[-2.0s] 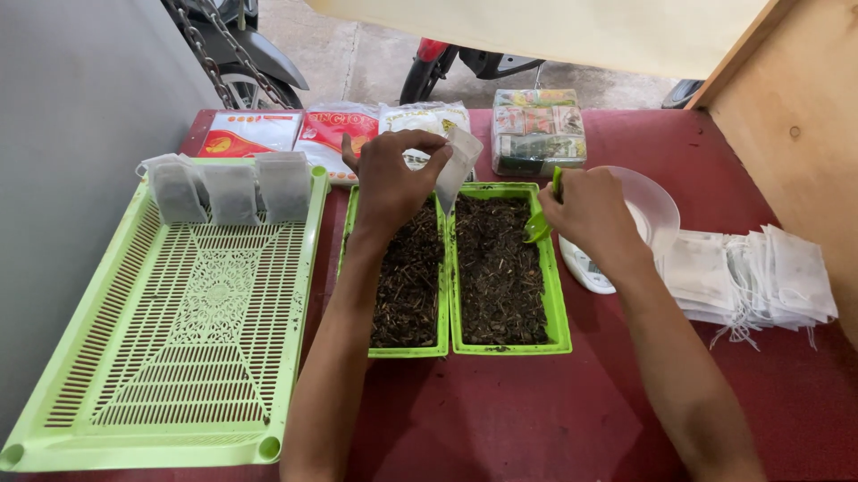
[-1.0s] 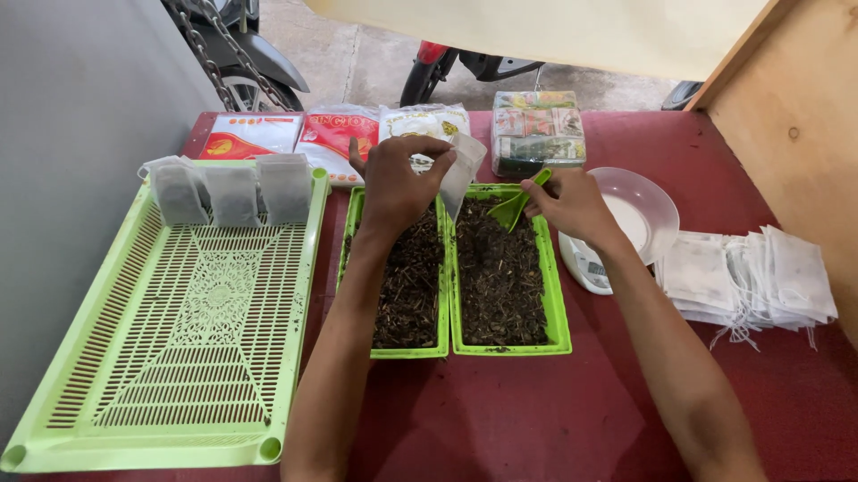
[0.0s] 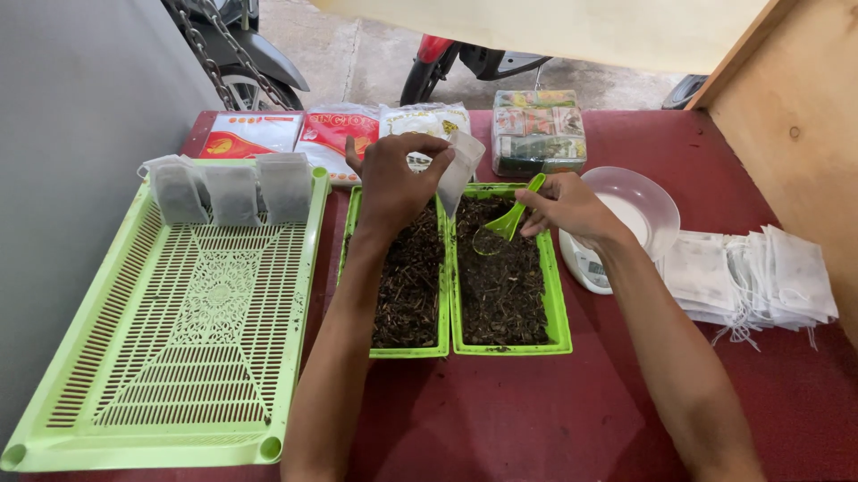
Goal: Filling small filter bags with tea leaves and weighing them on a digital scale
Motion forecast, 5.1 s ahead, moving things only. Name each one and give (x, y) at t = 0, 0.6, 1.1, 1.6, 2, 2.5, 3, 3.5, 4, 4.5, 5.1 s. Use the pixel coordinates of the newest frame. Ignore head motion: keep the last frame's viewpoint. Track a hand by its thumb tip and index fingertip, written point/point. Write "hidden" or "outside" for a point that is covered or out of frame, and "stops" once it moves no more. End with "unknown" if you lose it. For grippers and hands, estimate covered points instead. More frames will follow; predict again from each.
white filter bag: (459, 169) (461, 170) (461, 172) (470, 185) (492, 209) (498, 224) (496, 221) (495, 206) (467, 173) (464, 177) (498, 151)
green plastic spoon: (507, 222) (514, 213) (524, 198) (540, 187) (572, 165) (550, 169) (535, 160) (503, 165) (546, 150) (498, 235) (496, 235)
left hand: (456, 152)/(459, 143) (459, 151)/(462, 144) (457, 153)/(460, 145) (468, 168)/(467, 160) (493, 187)/(494, 180) (507, 193)/(511, 187) (504, 185)/(507, 180) (495, 181)/(494, 178) (462, 153)/(465, 145) (453, 138)/(461, 126) (458, 141)/(470, 123)
right hand: (520, 195)/(520, 207) (534, 184)/(536, 196) (539, 171)/(541, 185) (560, 156)/(563, 169) (603, 134)/(602, 149) (568, 134)/(569, 155) (534, 139)/(550, 158) (511, 162)/(513, 156) (565, 130)/(567, 128) (513, 209)/(517, 205) (509, 184)/(511, 179)

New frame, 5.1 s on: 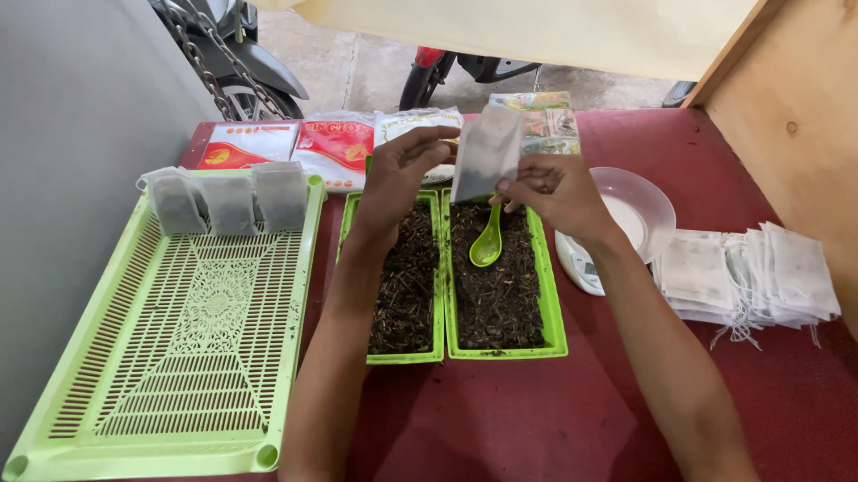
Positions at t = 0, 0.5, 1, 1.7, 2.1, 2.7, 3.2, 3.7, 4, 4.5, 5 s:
white filter bag: (487, 155) (497, 147) (496, 145) (509, 151) (499, 152) (505, 143) stops
left hand: (446, 147)/(457, 129) (462, 159)/(459, 147) (481, 171)/(471, 142) (492, 167)/(489, 156) (484, 160)/(477, 145) (489, 157)/(481, 143) (500, 184)/(490, 158) (483, 177)/(476, 163) (472, 177)/(470, 165) (481, 179)/(480, 168) (472, 167)/(470, 161)
right hand: (499, 188)/(501, 183) (509, 178)/(519, 171) (505, 177)/(516, 172) (509, 168)/(505, 158) (494, 162)/(498, 145) (496, 157)/(499, 143) (505, 156)/(506, 155) (513, 180)/(522, 173) (519, 186)/(527, 175) (524, 179)/(529, 167) (512, 175)/(519, 164)

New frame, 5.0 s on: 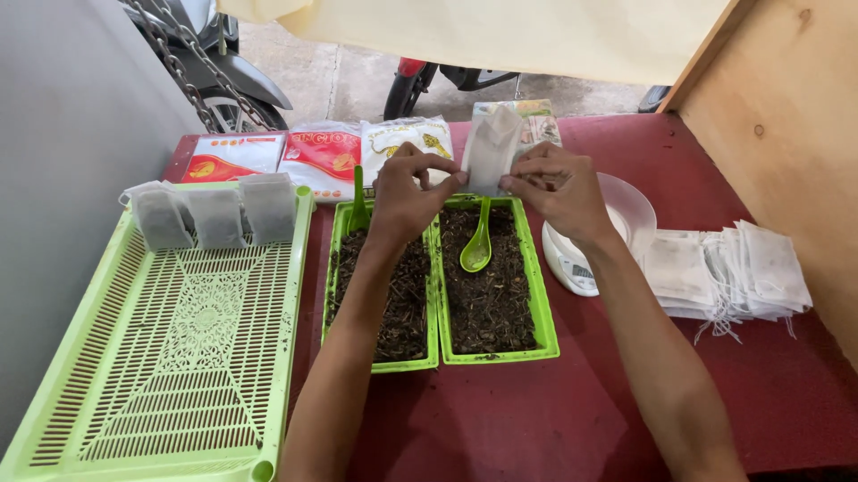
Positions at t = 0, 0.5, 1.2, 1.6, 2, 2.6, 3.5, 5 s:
white filter bag: (491, 151) (490, 148) (497, 148) (496, 152) (494, 167) (480, 183) (484, 181) (464, 192)
left hand: (462, 176)/(459, 170) (451, 167)/(450, 164) (465, 177)/(459, 142) (483, 170)/(472, 156) (478, 178)/(472, 166) (456, 190)/(455, 176) (463, 185)/(465, 179) (453, 167)/(460, 152)
right hand: (500, 182)/(507, 172) (510, 179)/(514, 173) (507, 181)/(510, 173) (510, 176)/(510, 165) (507, 176)/(512, 166) (496, 185)/(502, 181) (502, 187)/(506, 177) (482, 214)/(482, 197)

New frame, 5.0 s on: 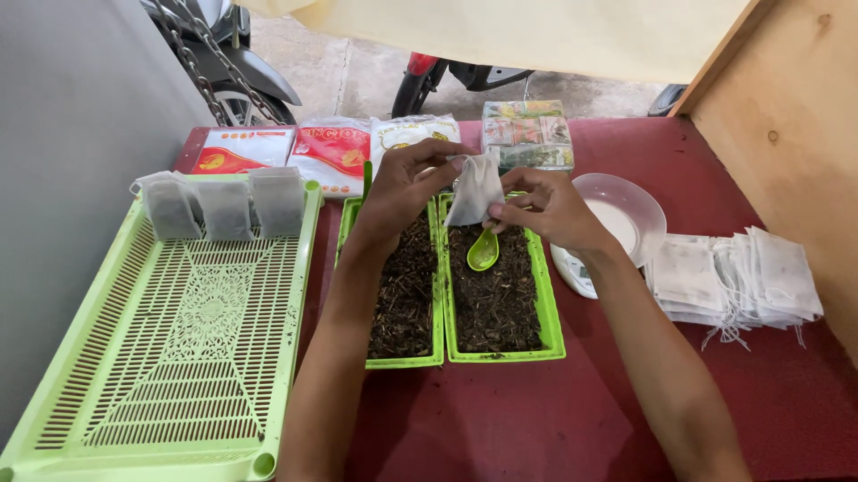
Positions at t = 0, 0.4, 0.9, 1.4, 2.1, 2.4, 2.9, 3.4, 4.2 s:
white filter bag: (475, 190) (496, 157) (498, 158) (499, 173) (483, 165) (503, 162) (501, 158) (494, 161) (490, 193)
left hand: (465, 164)/(472, 149) (499, 207)/(489, 169) (498, 195)/(487, 165) (503, 191)/(493, 168) (487, 176)/(478, 163) (503, 184)/(487, 162) (501, 188)/(488, 168) (502, 183)/(492, 164) (492, 194)/(488, 172)
right hand: (492, 213)/(492, 196) (503, 195)/(514, 179) (504, 196)/(506, 176) (512, 178)/(516, 168) (500, 187)/(507, 171) (500, 194)/(510, 169) (509, 177)/(510, 168) (495, 197)/(511, 186) (511, 182)/(509, 171)

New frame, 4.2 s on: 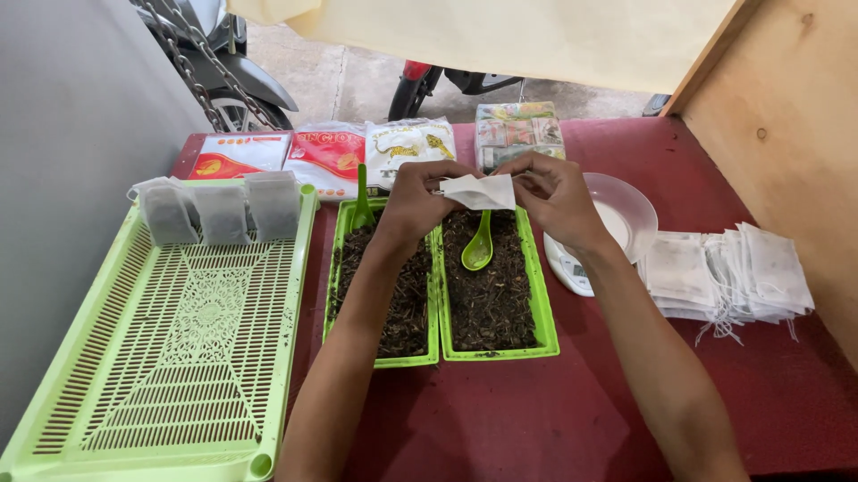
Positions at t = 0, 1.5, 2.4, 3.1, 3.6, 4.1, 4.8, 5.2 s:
left hand: (484, 192)/(479, 171) (490, 188)/(483, 170) (490, 182)/(484, 173) (490, 189)/(483, 178) (482, 180)/(477, 166) (481, 179)/(474, 169) (471, 181)/(469, 167) (473, 176)/(471, 160)
right hand: (502, 180)/(499, 169) (499, 180)/(518, 179) (498, 186)/(500, 163) (495, 189)/(502, 180) (504, 184)/(511, 158) (512, 174)/(503, 162) (501, 187)/(499, 174) (481, 228)/(479, 172)

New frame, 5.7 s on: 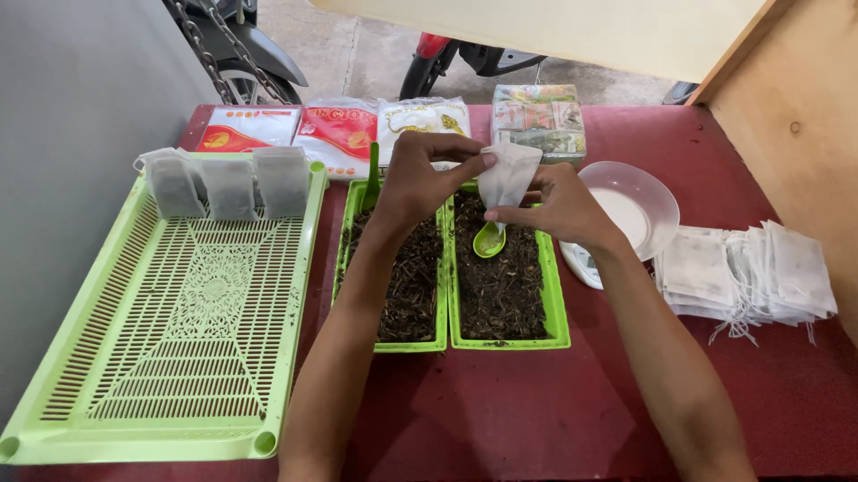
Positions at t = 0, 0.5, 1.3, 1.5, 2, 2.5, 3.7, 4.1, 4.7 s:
white filter bag: (507, 178) (509, 179) (503, 177) (516, 166) (507, 172) (514, 156) (516, 153) (503, 163) (505, 172)
left hand: (492, 160)/(490, 146) (491, 158)/(489, 145) (479, 140)/(494, 116) (505, 178)/(500, 146) (495, 166)/(493, 151) (495, 176)/(491, 171) (493, 169)/(485, 160) (493, 178)/(487, 162) (487, 151)/(490, 141)
right hand: (491, 216)/(491, 193) (499, 218)/(502, 192) (495, 216)/(498, 185) (494, 210)/(502, 180) (507, 194)/(509, 184) (505, 197)/(509, 169) (508, 186)/(513, 161) (508, 191)/(512, 161) (503, 202)/(503, 181)

